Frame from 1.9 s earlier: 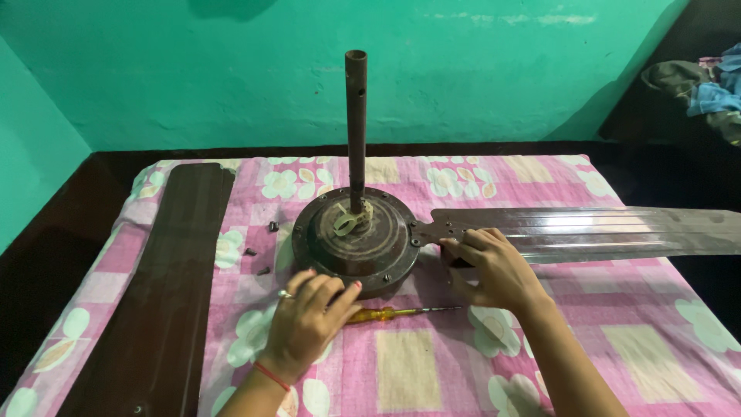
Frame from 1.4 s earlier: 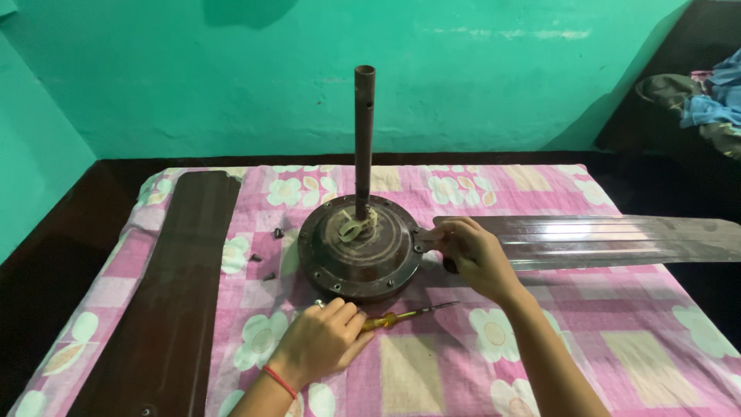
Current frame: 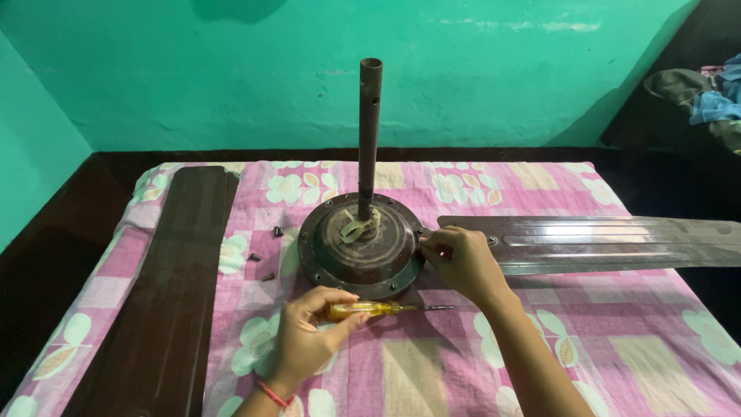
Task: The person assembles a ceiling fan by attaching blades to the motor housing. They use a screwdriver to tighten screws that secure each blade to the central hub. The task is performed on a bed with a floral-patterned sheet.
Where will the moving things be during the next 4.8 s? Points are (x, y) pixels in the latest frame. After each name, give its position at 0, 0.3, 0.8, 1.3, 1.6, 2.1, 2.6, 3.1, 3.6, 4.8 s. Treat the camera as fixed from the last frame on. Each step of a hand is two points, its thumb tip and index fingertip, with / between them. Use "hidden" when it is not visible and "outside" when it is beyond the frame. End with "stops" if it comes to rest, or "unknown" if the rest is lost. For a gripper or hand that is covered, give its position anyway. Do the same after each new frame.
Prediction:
yellow-handled screwdriver: (384, 308) (367, 305) (344, 285) (417, 187) (434, 179) (445, 167) (445, 175) (404, 192) (413, 185) (435, 172)
brown fan blade: (587, 243) (587, 243) (594, 245) (598, 243) stops
left hand: (362, 317)/(356, 299) (340, 298)/(331, 276) (339, 277)/(311, 245) (422, 173)/(398, 134) (445, 167)/(429, 128) (455, 159)/(450, 117) (455, 157)/(453, 118) (402, 175)/(386, 142) (420, 187)/(411, 150) (440, 186)/(435, 128)

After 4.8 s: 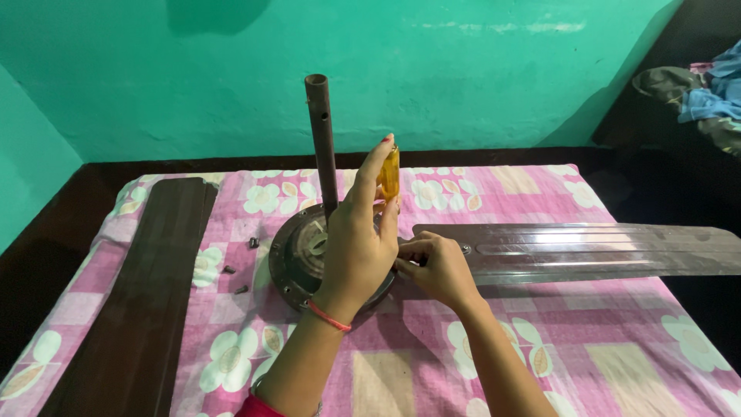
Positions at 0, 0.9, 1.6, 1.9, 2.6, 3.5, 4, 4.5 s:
yellow-handled screwdriver: (390, 185) (411, 168) (426, 162) (425, 162) (425, 161) (416, 173) (410, 170) (417, 167)
left hand: (399, 198)/(386, 141) (422, 177)/(413, 122) (431, 172)/(431, 118) (431, 171)/(433, 113) (428, 173)/(434, 113) (424, 178)/(423, 120) (416, 174)/(415, 115) (422, 174)/(428, 115)

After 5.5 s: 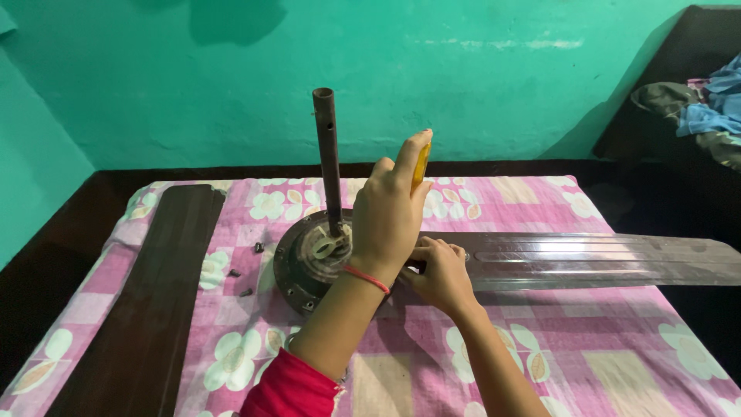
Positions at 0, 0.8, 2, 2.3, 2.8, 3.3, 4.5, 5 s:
yellow-handled screwdriver: (420, 171) (412, 170) (414, 173) (417, 170) (401, 168) (405, 174) (416, 178) (410, 172)
left hand: (430, 181)/(424, 128) (418, 177)/(419, 123) (421, 184)/(419, 129) (421, 180)/(425, 124) (411, 176)/(405, 123) (419, 183)/(406, 127) (423, 182)/(424, 126) (417, 175)/(419, 126)

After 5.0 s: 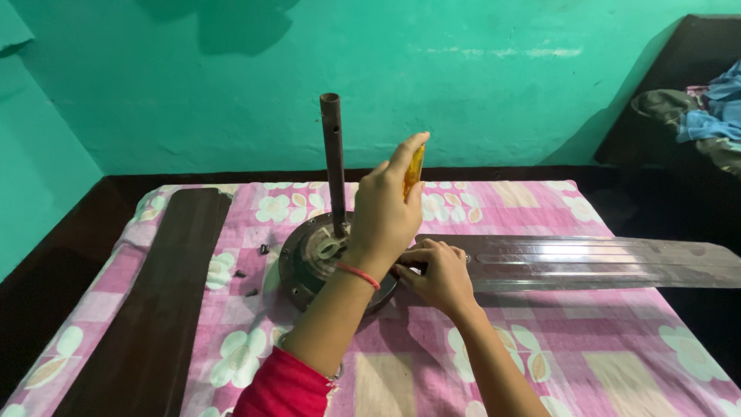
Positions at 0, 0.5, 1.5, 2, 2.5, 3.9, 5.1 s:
left hand: (420, 179)/(422, 131) (430, 179)/(426, 136) (430, 187)/(423, 137) (423, 182)/(418, 131) (429, 182)/(428, 126) (420, 180)/(425, 130) (439, 188)/(436, 139)

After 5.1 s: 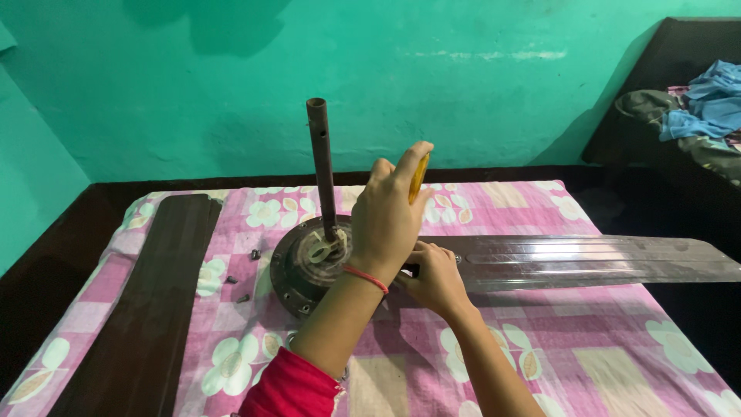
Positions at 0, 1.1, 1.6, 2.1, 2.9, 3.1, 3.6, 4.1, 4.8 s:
yellow-handled screwdriver: (418, 183) (415, 178) (403, 186) (404, 189) (402, 189) (398, 184) (400, 187) (402, 186) (410, 177)
left hand: (430, 192)/(425, 144) (423, 187)/(419, 145) (420, 191)/(410, 147) (418, 196)/(410, 149) (416, 185)/(407, 142) (409, 183)/(404, 143) (413, 183)/(408, 137) (419, 185)/(413, 138) (421, 190)/(412, 145)
right hand: (394, 276)/(392, 264) (392, 273)/(395, 265) (392, 277)/(391, 262) (429, 304)/(416, 244) (424, 308)/(411, 243) (425, 308)/(411, 242) (423, 307)/(410, 243) (421, 307)/(408, 242) (409, 295)/(388, 269)

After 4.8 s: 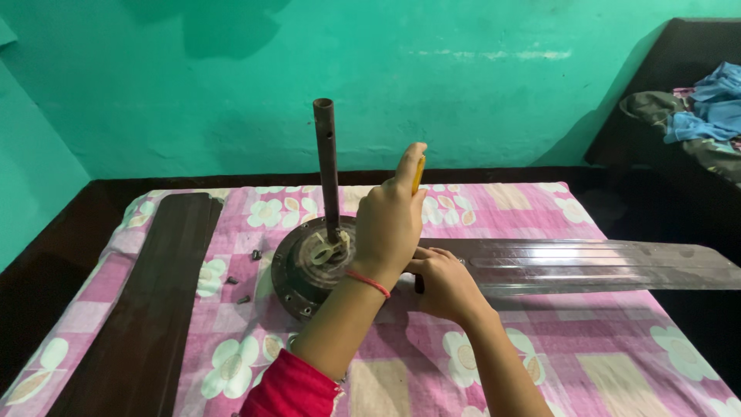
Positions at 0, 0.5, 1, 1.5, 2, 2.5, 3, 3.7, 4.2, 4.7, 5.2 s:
yellow-handled screwdriver: (418, 177) (351, 208) (311, 361) (307, 376) stops
brown fan blade: (572, 265) (559, 257) (558, 257) (551, 261) (431, 182) (381, 166) (273, 168) (233, 176) stops
brown fan blade: (146, 313) (146, 313) (146, 313) (146, 313) (146, 313) (146, 313) (146, 313) (146, 313) (138, 330) (145, 314) (119, 236)
left hand: (426, 190)/(417, 145) (382, 205)/(359, 164) (308, 336)/(301, 320) (282, 293)/(294, 262) (323, 335)/(321, 312) (289, 323)/(293, 302) (318, 338)/(328, 321) (334, 340)/(326, 325) (210, 326)/(161, 299) (208, 322)/(126, 316) (184, 287)/(87, 271)
right hand: (413, 295)/(391, 269) (413, 285)/(395, 259) (412, 287)/(395, 256) (364, 319)/(352, 295) (391, 301)/(386, 280) (392, 312)/(380, 294) (399, 302)/(396, 280) (405, 284)/(391, 274) (276, 320)/(264, 311) (222, 343)/(214, 332) (252, 306)/(231, 276)

